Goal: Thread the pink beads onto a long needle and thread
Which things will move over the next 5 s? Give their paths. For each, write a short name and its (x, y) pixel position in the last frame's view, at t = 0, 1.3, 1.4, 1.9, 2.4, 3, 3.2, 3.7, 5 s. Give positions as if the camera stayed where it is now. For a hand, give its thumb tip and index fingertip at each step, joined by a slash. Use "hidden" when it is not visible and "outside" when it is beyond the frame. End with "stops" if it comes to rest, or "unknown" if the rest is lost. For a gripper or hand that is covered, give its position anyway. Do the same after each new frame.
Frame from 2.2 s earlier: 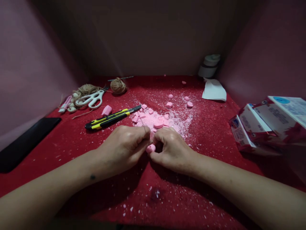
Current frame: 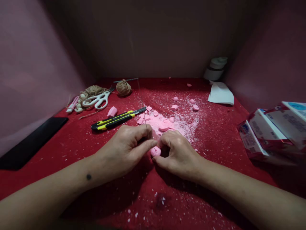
long thin needle: (141, 95) (154, 89) (160, 89) (188, 96) (185, 96) (139, 91) (145, 90) (152, 89) (158, 97)
left hand: (155, 140)/(149, 151) (156, 144)/(150, 153) (157, 145)/(151, 154) (156, 148)/(155, 154) (157, 149)/(154, 154) (158, 143)/(150, 154) (156, 144)/(150, 154) (156, 146)/(150, 154) (156, 148)/(151, 156)

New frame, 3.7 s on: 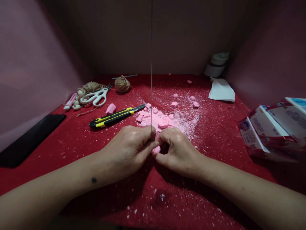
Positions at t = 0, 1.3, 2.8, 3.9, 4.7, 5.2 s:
long thin needle: (152, 84) (157, 94) (187, 92) (144, 92) (156, 84) (150, 86)
left hand: (155, 143)/(149, 151) (155, 145)/(150, 154) (157, 145)/(155, 151) (155, 145)/(153, 153) (156, 139)/(153, 145) (157, 141)/(156, 146)

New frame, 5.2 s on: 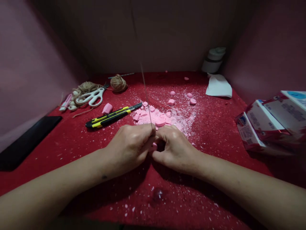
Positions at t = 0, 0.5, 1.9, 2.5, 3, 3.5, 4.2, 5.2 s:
long thin needle: (144, 84) (148, 83) (173, 98) (143, 95) (143, 85) (141, 85) (139, 85) (150, 81)
left hand: (154, 139)/(153, 145) (154, 138)/(152, 145) (155, 143)/(154, 150) (152, 141)/(148, 148) (153, 142)/(147, 152) (155, 144)/(149, 153) (151, 136)/(150, 143) (152, 143)/(149, 152)

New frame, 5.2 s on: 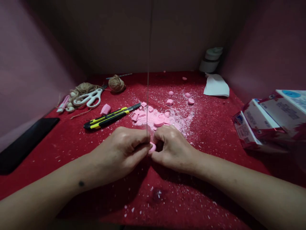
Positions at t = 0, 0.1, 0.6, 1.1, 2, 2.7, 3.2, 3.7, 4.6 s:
long thin needle: (148, 82) (141, 85) (141, 84) (143, 85) (148, 84) (144, 85) (132, 87) (108, 83) (142, 85)

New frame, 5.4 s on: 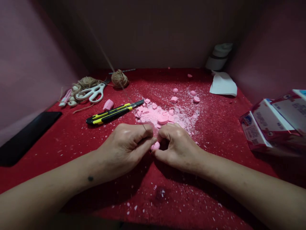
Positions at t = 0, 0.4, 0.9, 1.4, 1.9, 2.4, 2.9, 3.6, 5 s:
long thin needle: (118, 78) (147, 80) (140, 80) (134, 81) (125, 86) (130, 80) (132, 81) (119, 80) (116, 81)
left hand: (154, 137)/(148, 150) (155, 141)/(152, 152) (154, 140)/(152, 150) (154, 140)/(150, 151) (154, 138)/(149, 150) (156, 139)/(151, 150) (154, 139)/(150, 151) (154, 136)/(149, 150) (155, 136)/(154, 146)

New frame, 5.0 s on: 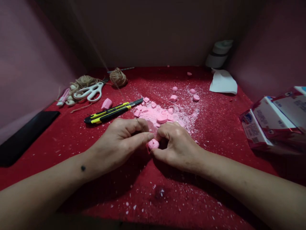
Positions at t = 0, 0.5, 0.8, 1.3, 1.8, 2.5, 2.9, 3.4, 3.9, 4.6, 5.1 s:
long thin needle: (112, 79) (128, 88) (108, 78) (137, 78) (118, 79) (122, 84) (134, 79) (124, 78) (129, 78) (143, 80) (141, 79)

